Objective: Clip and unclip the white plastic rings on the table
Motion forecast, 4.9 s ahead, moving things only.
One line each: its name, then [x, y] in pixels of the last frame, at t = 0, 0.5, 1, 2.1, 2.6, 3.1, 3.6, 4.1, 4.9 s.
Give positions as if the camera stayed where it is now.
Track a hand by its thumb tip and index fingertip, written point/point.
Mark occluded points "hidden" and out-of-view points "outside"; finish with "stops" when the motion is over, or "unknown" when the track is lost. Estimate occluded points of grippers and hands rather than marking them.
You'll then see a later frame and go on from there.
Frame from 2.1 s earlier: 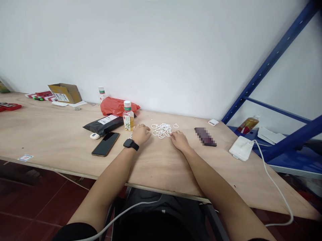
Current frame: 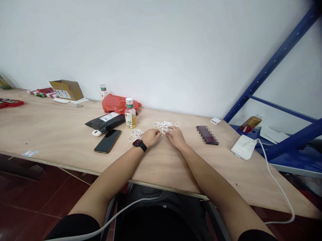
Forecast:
white plastic ring: hidden hidden hidden hidden hidden [170, 136] [164, 138] stops
left hand: [161, 133]/[161, 134] [158, 129]/[161, 129] [154, 129]/[158, 127] [162, 130]/[165, 128] [159, 133]/[164, 133] [152, 130]/[150, 133] [163, 133]/[167, 132] [161, 134]/[166, 131] [160, 132]/[166, 134]
right hand: [166, 134]/[164, 134] [161, 136]/[158, 136] [160, 138]/[155, 138] [167, 132]/[164, 132] [162, 135]/[161, 136] [173, 133]/[172, 130] [165, 134]/[164, 135] stops

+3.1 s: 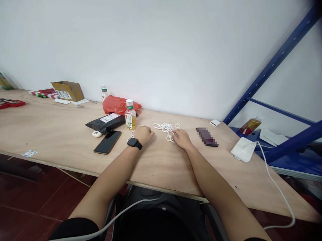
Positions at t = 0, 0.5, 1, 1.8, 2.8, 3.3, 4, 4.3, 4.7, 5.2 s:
white plastic ring: [170, 138] [164, 139] [163, 137] [162, 138] hidden hidden hidden hidden hidden hidden
white plastic ring: hidden hidden hidden hidden [169, 139] [165, 139] [160, 138] hidden hidden hidden
white plastic ring: hidden hidden hidden hidden hidden hidden hidden [171, 133] [163, 136] [164, 137]
left hand: [152, 131]/[150, 134] [163, 134]/[166, 134] [161, 136]/[166, 133] [160, 134]/[165, 135] [162, 139]/[164, 138] [162, 137]/[163, 134] [159, 133]/[162, 135] [151, 132]/[150, 136] [158, 133]/[162, 130] [162, 134]/[165, 132]
right hand: [173, 134]/[172, 132] [165, 136]/[163, 137] [164, 136]/[163, 137] [163, 135]/[161, 137] [171, 136]/[171, 137] [169, 138]/[169, 140] [162, 137]/[160, 137] [170, 134]/[169, 131] [165, 135]/[165, 138] [166, 133]/[166, 135]

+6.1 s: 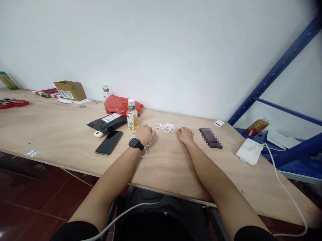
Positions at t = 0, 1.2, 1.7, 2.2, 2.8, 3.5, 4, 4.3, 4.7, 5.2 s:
white plastic ring: [180, 126] [179, 127] [171, 136] [168, 139] [162, 135] hidden hidden hidden hidden hidden
white plastic ring: hidden hidden hidden hidden hidden [169, 131] [171, 131] [163, 130] [162, 132] [161, 132]
left hand: [153, 130]/[150, 133] [166, 137]/[165, 136] [169, 137]/[169, 135] [168, 137]/[167, 139] [163, 132]/[162, 134] [159, 133]/[158, 132] [163, 135]/[162, 133] [162, 128]/[164, 131] [162, 130]/[163, 131] [160, 131]/[161, 130]
right hand: [178, 131]/[178, 131] [177, 131]/[178, 126] [172, 132]/[171, 134] [169, 136]/[169, 135] [169, 133]/[166, 128] [172, 132]/[170, 132] [176, 126]/[176, 127] [166, 134]/[164, 134] [162, 138]/[161, 139] [161, 138]/[159, 139]

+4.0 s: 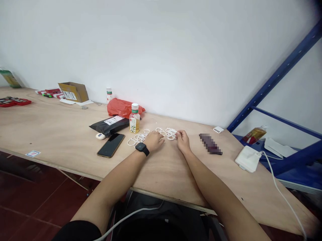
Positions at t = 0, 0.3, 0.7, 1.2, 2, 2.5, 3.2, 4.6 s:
white plastic ring: [172, 137] [165, 135] [164, 137] [162, 137] hidden hidden hidden hidden
left hand: [164, 140]/[164, 138] [164, 133]/[166, 136] [163, 135]/[164, 136] [162, 136]/[163, 135] [154, 132]/[156, 136] [157, 136]/[158, 136] [155, 132]/[157, 131] [157, 135]/[160, 136]
right hand: [178, 132]/[177, 133] [168, 139]/[166, 139] [164, 143]/[162, 144] [163, 143]/[161, 144] [164, 140]/[160, 134] [164, 139]/[163, 139] [163, 135]/[161, 131] [160, 140]/[158, 135]

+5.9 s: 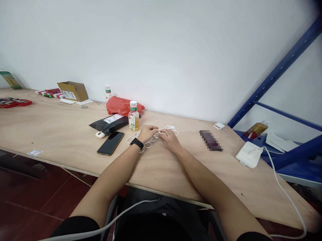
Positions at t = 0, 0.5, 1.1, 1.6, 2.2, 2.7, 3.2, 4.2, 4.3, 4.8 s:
white plastic ring: hidden [161, 131] [160, 138] [162, 138] [164, 134] [164, 137] hidden hidden hidden hidden
white plastic ring: hidden hidden hidden hidden hidden hidden [172, 132] [163, 133] [162, 133] [164, 136]
left hand: [156, 129]/[158, 129] [152, 130]/[154, 132] [156, 133]/[158, 130] [161, 140]/[160, 137] [165, 134]/[163, 134] [165, 136]/[164, 138] [151, 131]/[150, 133] [161, 131]/[161, 132] [160, 131]/[161, 131] [165, 134]/[163, 137]
right hand: [160, 137]/[157, 137] [162, 136]/[160, 130] [163, 137]/[161, 139] [162, 139]/[163, 138] [165, 134]/[164, 134] [167, 135]/[163, 135] [175, 134]/[172, 130] [165, 134]/[164, 129] [165, 135]/[163, 134] [167, 135]/[164, 136]

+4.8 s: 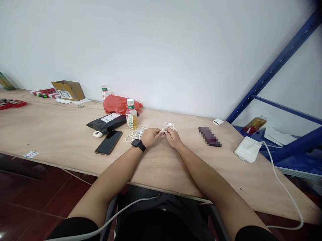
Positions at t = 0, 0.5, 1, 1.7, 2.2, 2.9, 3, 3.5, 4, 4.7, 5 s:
left hand: [164, 132]/[162, 135] [154, 128]/[155, 125] [155, 128]/[154, 130] [159, 132]/[160, 129] [160, 128]/[158, 123] [160, 127]/[160, 126] [161, 128]/[160, 127] [163, 132]/[161, 134] [163, 134]/[161, 136] [156, 130]/[153, 130] [160, 133]/[158, 134]
right hand: [165, 132]/[163, 134] [167, 131]/[164, 129] [167, 131]/[166, 133] [170, 126]/[167, 126] [164, 134]/[161, 128] [161, 134]/[161, 128] [163, 132]/[161, 129] [165, 132]/[162, 129] [166, 133]/[161, 132] [169, 135]/[166, 132] [168, 135]/[165, 133]

